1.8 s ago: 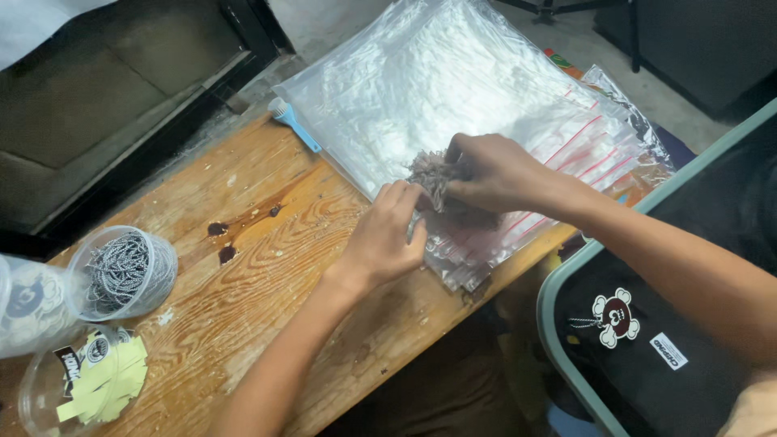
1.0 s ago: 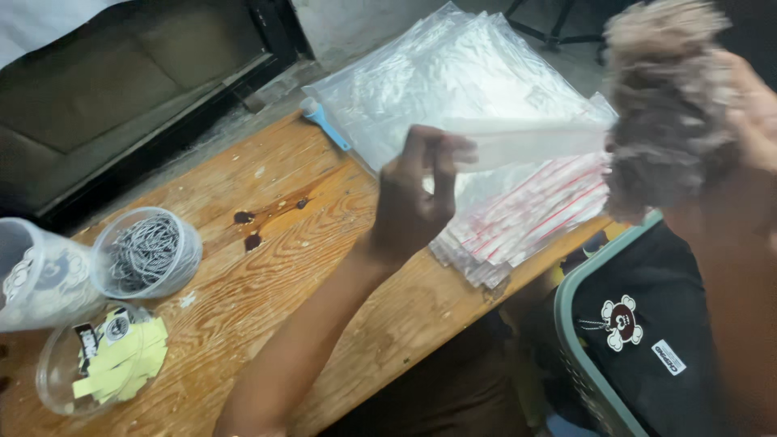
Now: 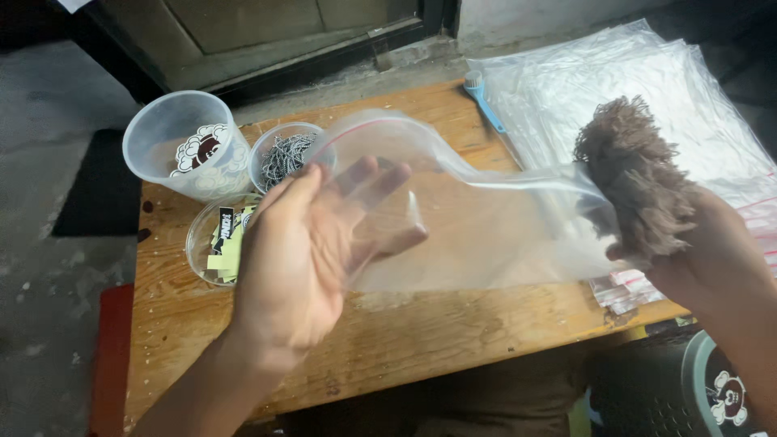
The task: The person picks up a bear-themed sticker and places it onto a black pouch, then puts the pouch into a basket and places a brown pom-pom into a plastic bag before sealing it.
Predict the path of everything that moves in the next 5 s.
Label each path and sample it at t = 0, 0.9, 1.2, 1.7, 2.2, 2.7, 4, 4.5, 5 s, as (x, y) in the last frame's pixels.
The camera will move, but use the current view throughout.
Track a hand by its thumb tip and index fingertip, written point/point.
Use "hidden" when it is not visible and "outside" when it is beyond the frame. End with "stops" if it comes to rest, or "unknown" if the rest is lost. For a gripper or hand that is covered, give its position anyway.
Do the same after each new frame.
brown fluffy pom-pom: (634, 176) (526, 178) (476, 251) (395, 331) (393, 326) (372, 167) (441, 170) (494, 197) (443, 296)
clear plastic zip bag: (467, 218) (464, 257) (458, 255) (455, 237) (450, 236) (455, 242) (445, 240) (449, 238) (450, 234)
left hand: (319, 171)/(344, 172) (377, 191)/(361, 181) (411, 325)/(399, 276) (378, 293)/(392, 259) (395, 361)/(368, 258) (419, 365)/(393, 267) (420, 339)/(397, 250) (422, 347)/(403, 261) (423, 355)/(411, 271)
right hand: (643, 182)/(606, 166) (554, 193)/(554, 169) (500, 259)/(493, 240) (416, 369)/(400, 328) (421, 345)/(405, 319) (394, 185)/(382, 162) (453, 188)/(451, 170) (503, 228)/(495, 206) (463, 328)/(453, 311)

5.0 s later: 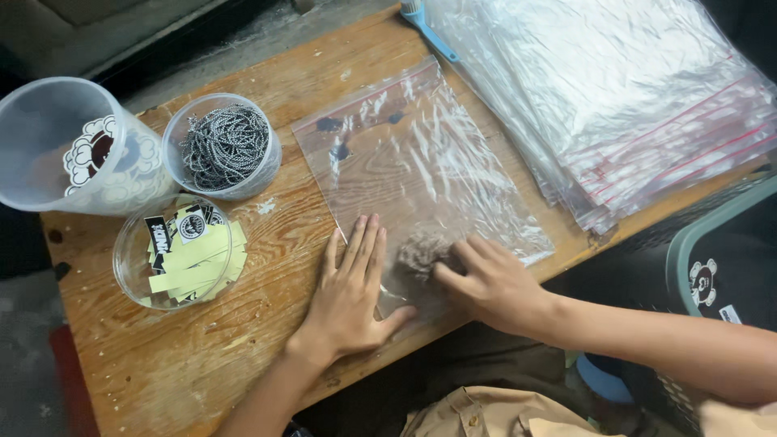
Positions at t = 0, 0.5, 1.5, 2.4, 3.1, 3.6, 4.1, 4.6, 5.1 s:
brown fluffy pom-pom: (425, 256) (437, 254) (348, 167) (414, 274) (599, 175) (628, 171) (562, 232) (504, 179) (364, 251)
clear plastic zip bag: (419, 188) (406, 198) (413, 194) (413, 185) (421, 184) (437, 179) (460, 205) (405, 192) (403, 185)
left hand: (417, 322)/(386, 238) (408, 318)/(343, 221) (405, 307)/(360, 228) (400, 287)/(360, 223) (540, 258)/(510, 243) (515, 174)/(513, 193) (346, 314)/(363, 323) (377, 313)/(365, 325) (347, 270)/(351, 248)
right hand: (453, 284)/(439, 269) (480, 271)/(448, 244) (372, 177)/(361, 161) (441, 280)/(423, 263) (623, 177)/(627, 154) (668, 174)/(665, 157) (579, 179)/(555, 217) (479, 194)/(496, 164) (398, 287)/(375, 263)

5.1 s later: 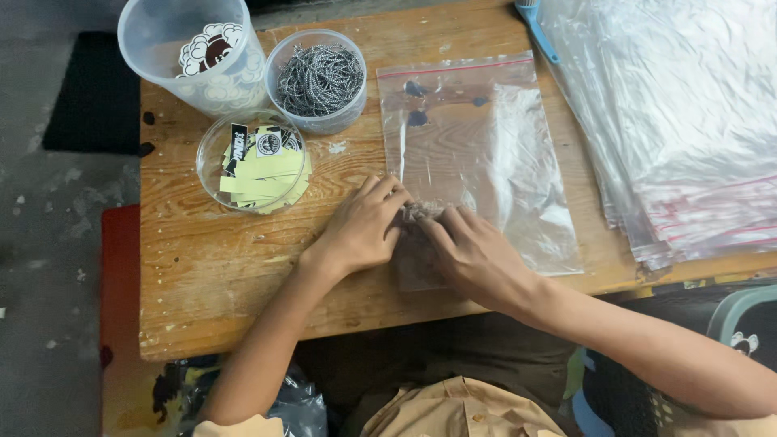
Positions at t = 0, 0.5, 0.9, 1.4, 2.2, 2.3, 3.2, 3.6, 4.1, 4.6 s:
brown fluffy pom-pom: (420, 221) (408, 240) (394, 158) (434, 83) (506, 61) (518, 50) (532, 190) (576, 219) (404, 285) (404, 175)
left hand: (397, 235)/(407, 215) (388, 283)/(393, 207) (411, 289)/(405, 210) (418, 280)/(411, 210) (430, 287)/(430, 215) (428, 284)/(431, 217) (434, 293)/(421, 213) (431, 290)/(419, 212) (391, 250)/(419, 211) (423, 291)/(388, 174)
right hand: (440, 264)/(427, 235) (433, 273)/(429, 257) (409, 183)/(399, 160) (437, 108)/(442, 94) (517, 80)/(516, 63) (528, 68)/(529, 49) (537, 222)/(546, 196) (579, 254)/(587, 233) (416, 299)/(403, 284) (399, 206)/(389, 176)

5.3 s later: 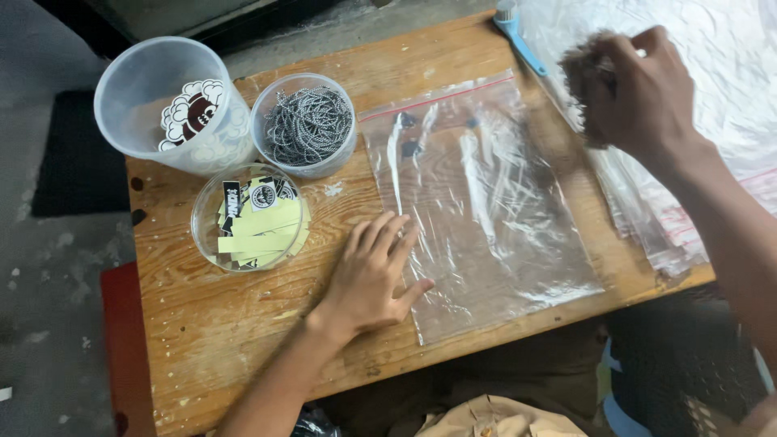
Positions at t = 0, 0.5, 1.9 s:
brown fluffy pom-pom: (592, 85) (651, 118) (651, 118)
clear plastic zip bag: (476, 204) (497, 233) (561, 232)
left hand: (436, 293)/(420, 234) (451, 337)/(466, 312) (768, 377)/(755, 345)
right hand: (591, 82)/(594, 57) (615, 253)/(592, 206) outside

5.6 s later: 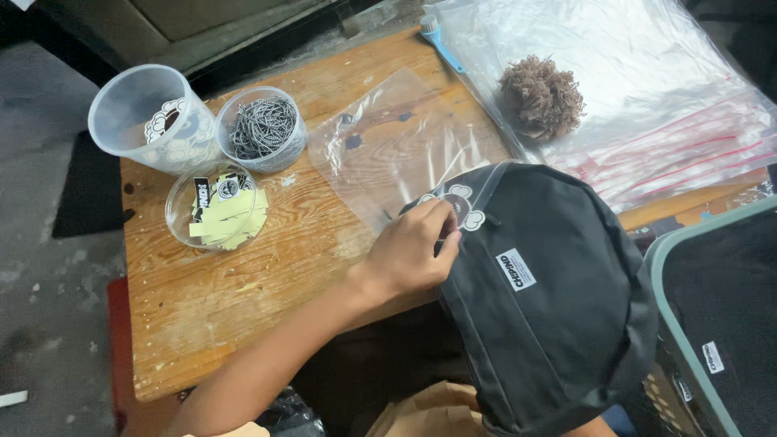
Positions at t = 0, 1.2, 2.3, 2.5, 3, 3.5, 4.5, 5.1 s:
clear plastic zip bag: (401, 152) (416, 157) (396, 164) (398, 163) (402, 167) (408, 170) (398, 182) (395, 188)
black pouch with bear tag: hidden (495, 288) (449, 234) (430, 217) (395, 173) (401, 173) (396, 177) (395, 181)
left hand: (457, 241)/(451, 240) (517, 208)/(536, 188) (489, 192)/(508, 171) (501, 196)/(518, 180) (504, 199)/(523, 181) (429, 267)/(405, 233) (355, 283)/(355, 274) (348, 305)/(356, 296)

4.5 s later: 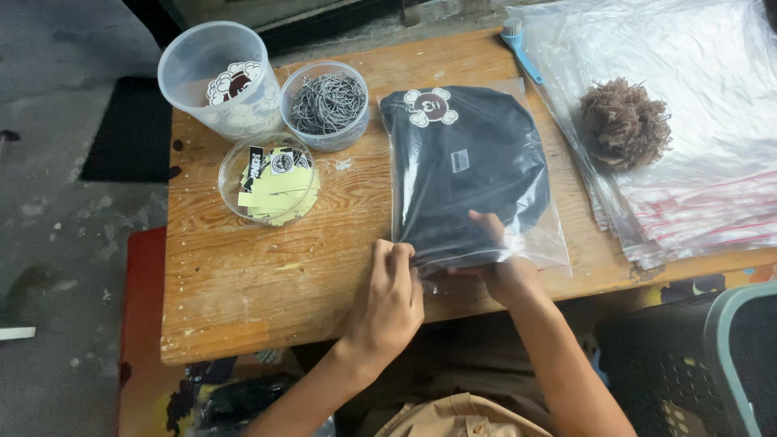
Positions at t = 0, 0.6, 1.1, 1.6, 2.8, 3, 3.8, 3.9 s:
clear plastic zip bag: (471, 180) (468, 186) (461, 180) (447, 183) (460, 182) stops
small round-logo sticker: (282, 161) (282, 161) (282, 161) (282, 161) (441, 199) (477, 289) (442, 164) (440, 165)
left hand: (411, 276)/(414, 267) (396, 297)/(407, 289) (450, 282)/(457, 230) (320, 232)/(320, 209) (428, 313)/(441, 273) (431, 284)/(435, 272) (439, 298)/(443, 267) (430, 298)/(435, 262)
right hand: (474, 218)/(468, 226) (480, 282)/(479, 278) (457, 263)/(483, 199) (373, 215)/(380, 193) (456, 211)/(446, 202) (503, 306)/(488, 293) (411, 215)/(435, 177) (409, 216)/(431, 177)

